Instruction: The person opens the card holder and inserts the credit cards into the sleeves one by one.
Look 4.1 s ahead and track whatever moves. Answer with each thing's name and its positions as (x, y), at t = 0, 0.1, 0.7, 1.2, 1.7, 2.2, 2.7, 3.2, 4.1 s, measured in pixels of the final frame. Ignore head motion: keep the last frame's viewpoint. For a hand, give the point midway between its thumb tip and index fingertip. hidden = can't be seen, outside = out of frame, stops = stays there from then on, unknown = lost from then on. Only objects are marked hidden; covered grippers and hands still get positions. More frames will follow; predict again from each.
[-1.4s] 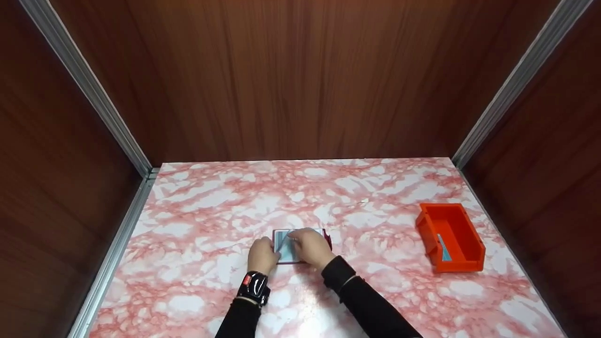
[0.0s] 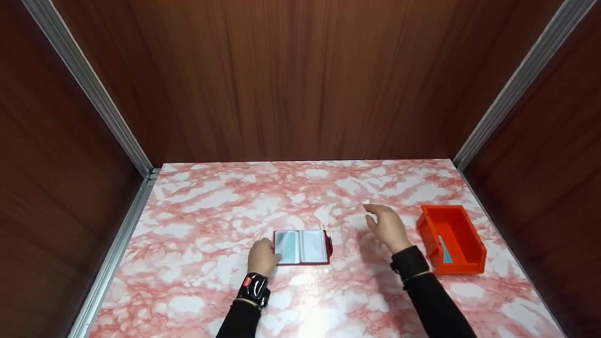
right hand: (370, 208) (377, 207) (410, 206) (434, 206) (446, 219) (445, 232) stops

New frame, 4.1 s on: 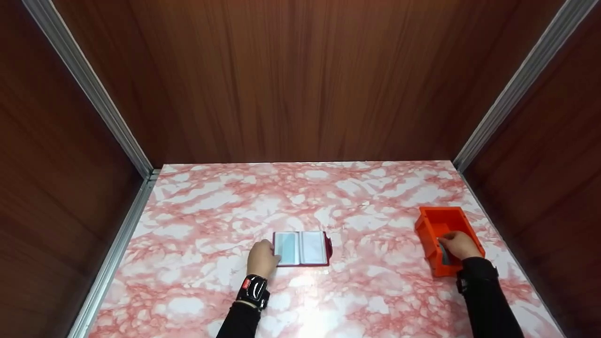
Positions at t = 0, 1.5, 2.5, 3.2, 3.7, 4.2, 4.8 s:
teal credit card: (444, 253) (445, 251) (445, 247) (449, 241) (453, 234) (451, 220) (425, 211)
right hand: (448, 235) (448, 232) (451, 234) (457, 228) (464, 221) (463, 206) (438, 196)

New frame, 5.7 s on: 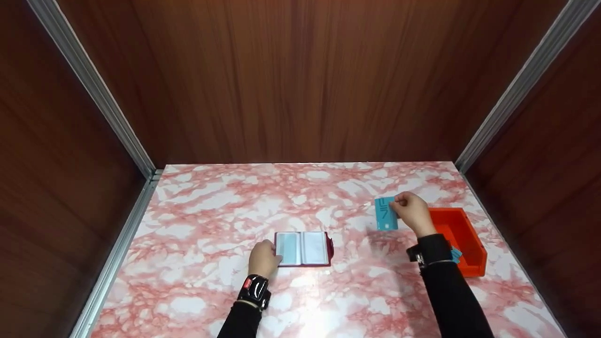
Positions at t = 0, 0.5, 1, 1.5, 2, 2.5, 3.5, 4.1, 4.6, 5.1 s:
teal credit card: (386, 214) (362, 219) (341, 226) (321, 237) (312, 244) (307, 246) (305, 246) (299, 248) (294, 248) (290, 248)
right hand: (397, 199) (373, 204) (351, 213) (330, 223) (321, 229) (317, 231) (316, 233) (312, 235) (310, 237) (306, 237)

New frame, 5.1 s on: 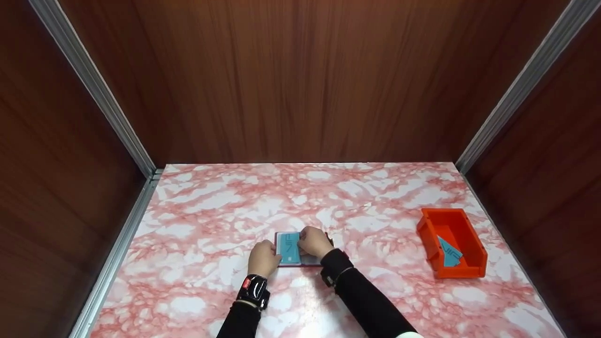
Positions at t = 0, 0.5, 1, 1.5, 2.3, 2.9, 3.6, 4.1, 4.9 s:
right hand: (306, 238) (305, 238) (307, 236) (312, 232) (319, 228) (320, 231) (321, 234) (320, 237) (310, 240)

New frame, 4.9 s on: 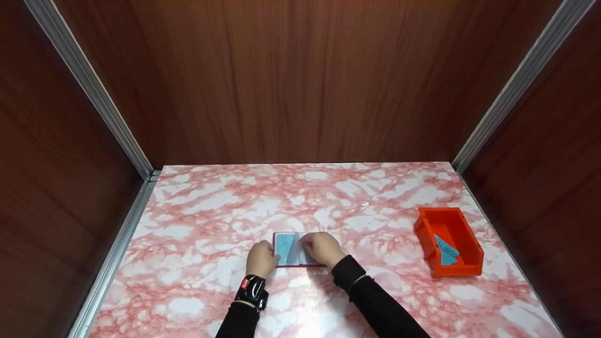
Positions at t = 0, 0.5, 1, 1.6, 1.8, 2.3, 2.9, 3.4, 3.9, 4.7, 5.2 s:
right hand: (308, 240) (302, 242) (298, 243) (298, 244) (298, 243) (298, 242) (298, 243) (300, 241) (315, 231) (362, 215) (393, 212)

